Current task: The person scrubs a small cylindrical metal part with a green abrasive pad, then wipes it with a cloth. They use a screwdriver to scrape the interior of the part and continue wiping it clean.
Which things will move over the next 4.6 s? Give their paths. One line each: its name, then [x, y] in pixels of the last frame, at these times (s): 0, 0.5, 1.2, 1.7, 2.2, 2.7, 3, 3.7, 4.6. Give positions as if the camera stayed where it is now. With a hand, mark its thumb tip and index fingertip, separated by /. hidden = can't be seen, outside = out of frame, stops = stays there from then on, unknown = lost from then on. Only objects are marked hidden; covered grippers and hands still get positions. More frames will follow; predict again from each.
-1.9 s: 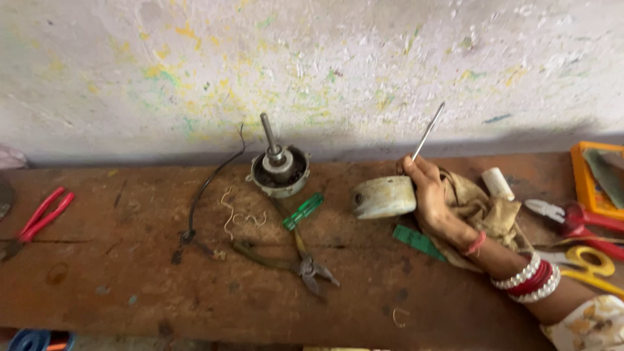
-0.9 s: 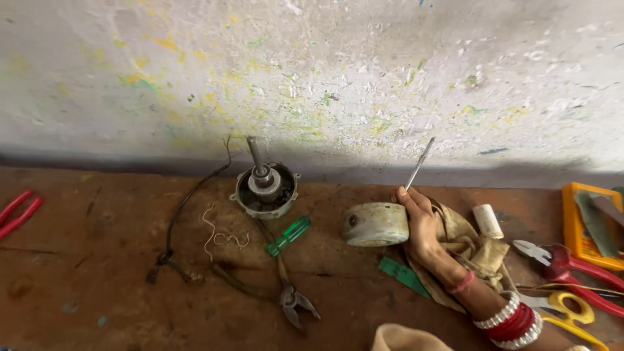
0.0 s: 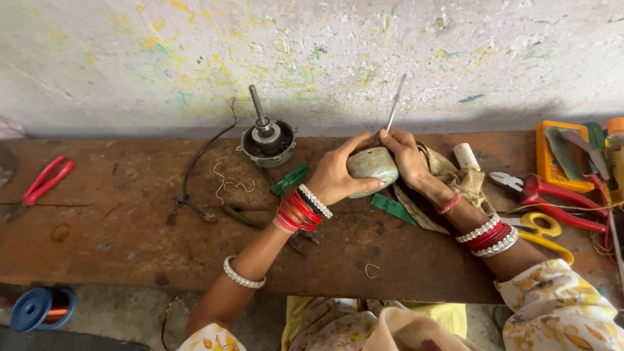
cylindrical metal motor cover: [372, 170] [355, 154] [354, 154] [353, 151] [349, 150] [353, 152] [352, 152] [356, 158] [354, 162]
metal screwdriver shaft: [392, 115] [407, 105] [404, 101] [406, 98] [407, 111] [408, 104] [399, 105] [403, 100] [393, 109]
left hand: [380, 183]/[370, 132] [363, 168]/[356, 131] [365, 169]/[356, 131] [364, 165]/[355, 129] [363, 165]/[352, 127] [365, 166]/[355, 129] [365, 167]/[354, 129] [369, 171]/[359, 136] [370, 173]/[362, 142]
right hand: [384, 130]/[377, 143] [392, 114]/[383, 127] [381, 123]/[374, 134] [381, 120]/[374, 132] [380, 130]/[374, 141] [376, 127]/[372, 139] [371, 127]/[368, 138] [370, 125]/[367, 134] [364, 129]/[363, 137]

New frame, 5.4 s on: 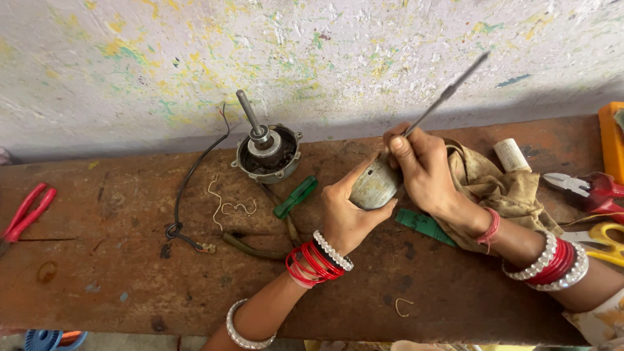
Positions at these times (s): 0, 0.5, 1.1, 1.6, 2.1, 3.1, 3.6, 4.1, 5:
metal screwdriver shaft: [434, 105] [431, 106] [432, 101] [431, 103] [418, 110] [439, 100] [425, 107] [422, 116] [405, 130]
right hand: [391, 143]/[388, 154] [387, 145]/[381, 153] [392, 139]/[385, 150] [389, 139]/[382, 151] [384, 143]/[379, 153] [400, 129]/[393, 141] [390, 140]/[385, 152] [384, 147]/[382, 156] [376, 155]/[375, 160]

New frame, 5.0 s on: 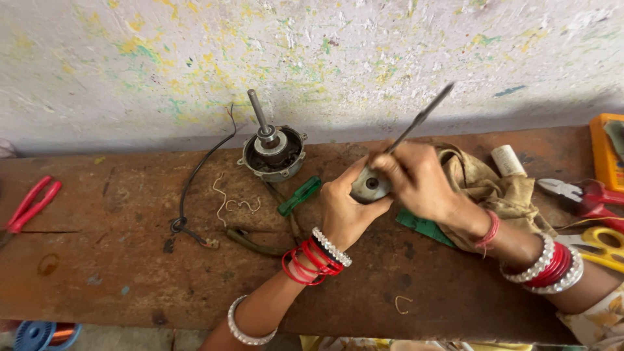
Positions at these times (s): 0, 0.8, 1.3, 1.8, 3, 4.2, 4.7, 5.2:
cylindrical metal motor cover: [371, 182] [370, 184] [373, 177] [373, 176] [371, 177] [370, 167] [370, 169] [370, 174]
metal screwdriver shaft: [409, 131] [398, 140] [419, 110] [412, 109] [404, 126] [426, 94] [420, 102] [414, 112]
right hand: [380, 154]/[379, 159] [373, 157]/[373, 157] [381, 145]/[380, 154] [385, 139]/[383, 146] [371, 156]/[372, 156] [392, 131]/[388, 144] [389, 136]/[385, 144] [384, 141]/[382, 150]

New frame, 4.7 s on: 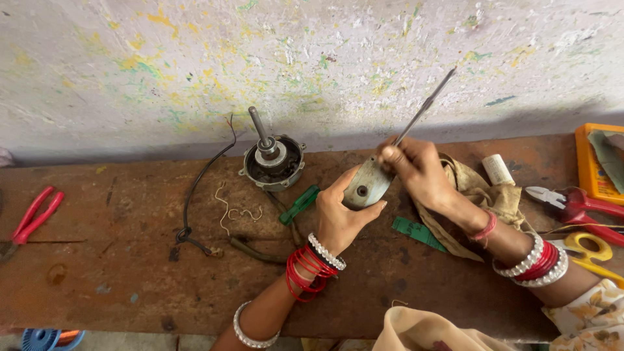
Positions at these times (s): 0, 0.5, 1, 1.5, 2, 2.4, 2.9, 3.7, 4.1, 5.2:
metal screwdriver shaft: [415, 118] [410, 128] [419, 116] [420, 115] [414, 128] [420, 116] [419, 121] [415, 125] [413, 129] [413, 134]
left hand: [383, 203]/[368, 167] [384, 204]/[368, 168] [385, 205]/[369, 167] [387, 207]/[372, 170] [388, 207]/[373, 169] [386, 207]/[371, 169] [387, 210]/[373, 172] [388, 209]/[376, 189] stops
right hand: [386, 151]/[382, 157] [381, 155]/[379, 163] [388, 148]/[385, 156] [387, 146]/[385, 155] [385, 152]/[382, 158] [388, 144]/[385, 154] [390, 143]/[386, 151] [385, 151]/[380, 161] [381, 157]/[377, 165] [377, 165]/[373, 171]

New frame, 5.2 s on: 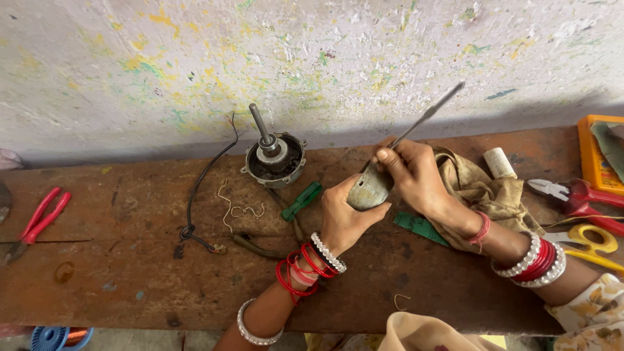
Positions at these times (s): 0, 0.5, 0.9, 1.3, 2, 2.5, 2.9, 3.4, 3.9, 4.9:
right hand: [377, 160]/[373, 166] [373, 164]/[371, 168] [372, 166]/[371, 174] [379, 156]/[377, 163] [380, 155]/[376, 162] [375, 160]/[373, 167] [379, 157]/[375, 166] [385, 146]/[380, 154] [381, 152]/[379, 162] [374, 162]/[373, 171]

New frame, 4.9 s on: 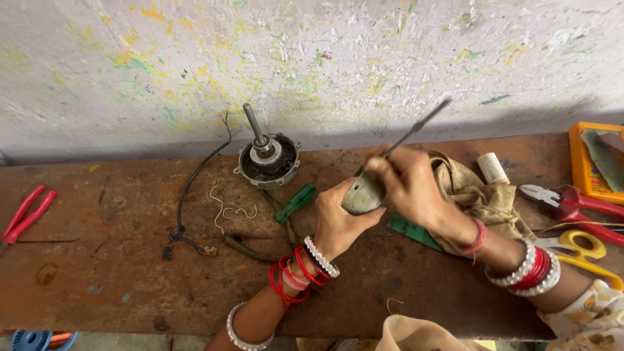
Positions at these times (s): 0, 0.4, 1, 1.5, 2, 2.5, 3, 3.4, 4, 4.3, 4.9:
metal screwdriver shaft: [402, 139] [382, 168] [383, 167] [395, 153] [374, 169] [405, 130] [388, 151] [391, 149] [370, 185] [384, 165] [383, 166]
right hand: [368, 165]/[367, 174] [358, 178]/[361, 178] [356, 182]/[359, 178] [355, 183]/[356, 182] [352, 194]/[352, 184] [366, 160]/[365, 171] [362, 175]/[370, 185] [359, 181]/[363, 182] [354, 198]/[360, 197] [359, 185]/[361, 183] [361, 187]/[365, 188]

